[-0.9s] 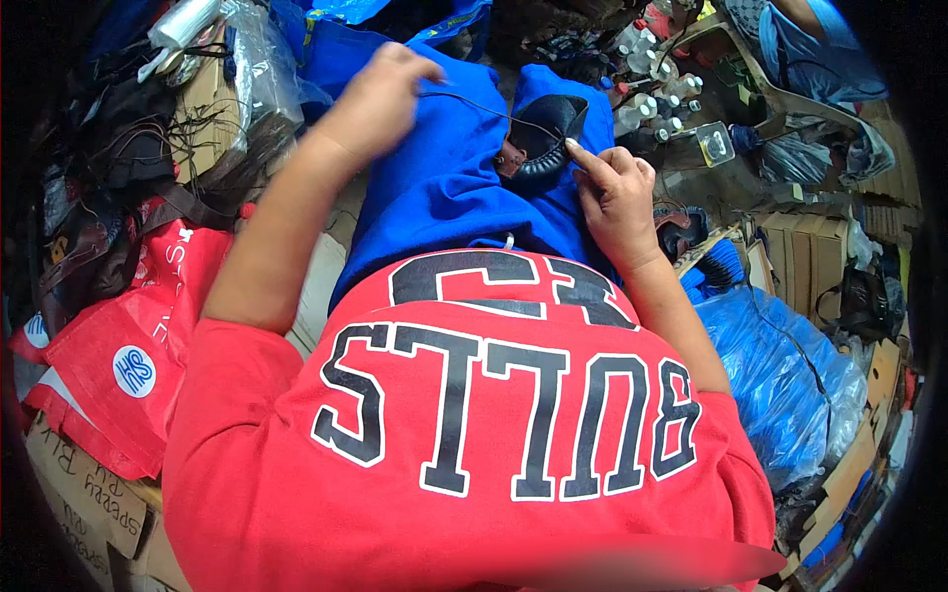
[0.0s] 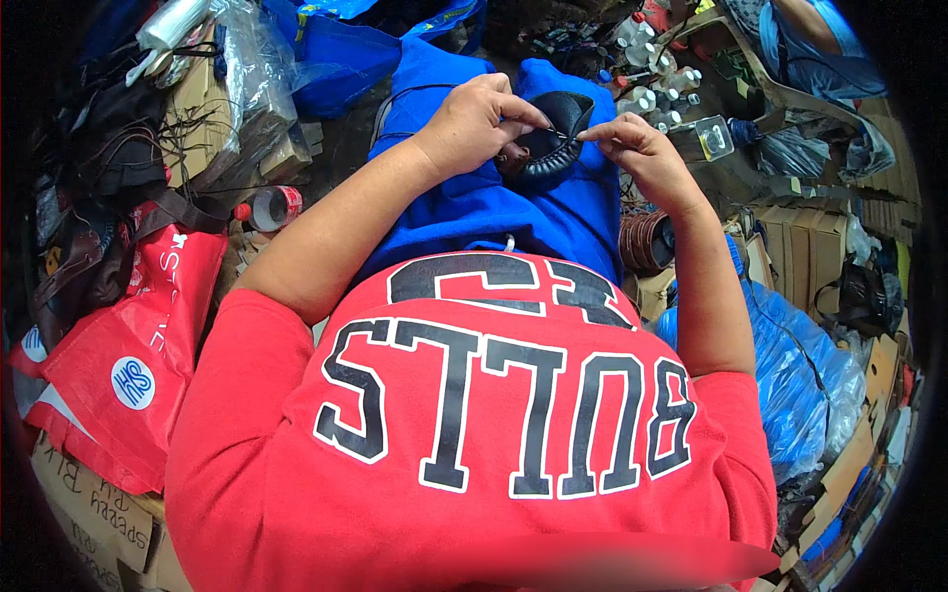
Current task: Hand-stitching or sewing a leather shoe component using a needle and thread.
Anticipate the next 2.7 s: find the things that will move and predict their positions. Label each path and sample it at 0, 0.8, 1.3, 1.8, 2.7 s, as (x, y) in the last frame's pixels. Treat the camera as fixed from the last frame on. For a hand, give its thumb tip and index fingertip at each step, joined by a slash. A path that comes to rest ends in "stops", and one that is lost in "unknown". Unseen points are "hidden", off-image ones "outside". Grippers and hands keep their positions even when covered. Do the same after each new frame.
left hand: (521, 128)/(542, 124) (547, 133)/(561, 126) (532, 132)/(549, 121) (541, 131)/(554, 116) (537, 131)/(531, 124)

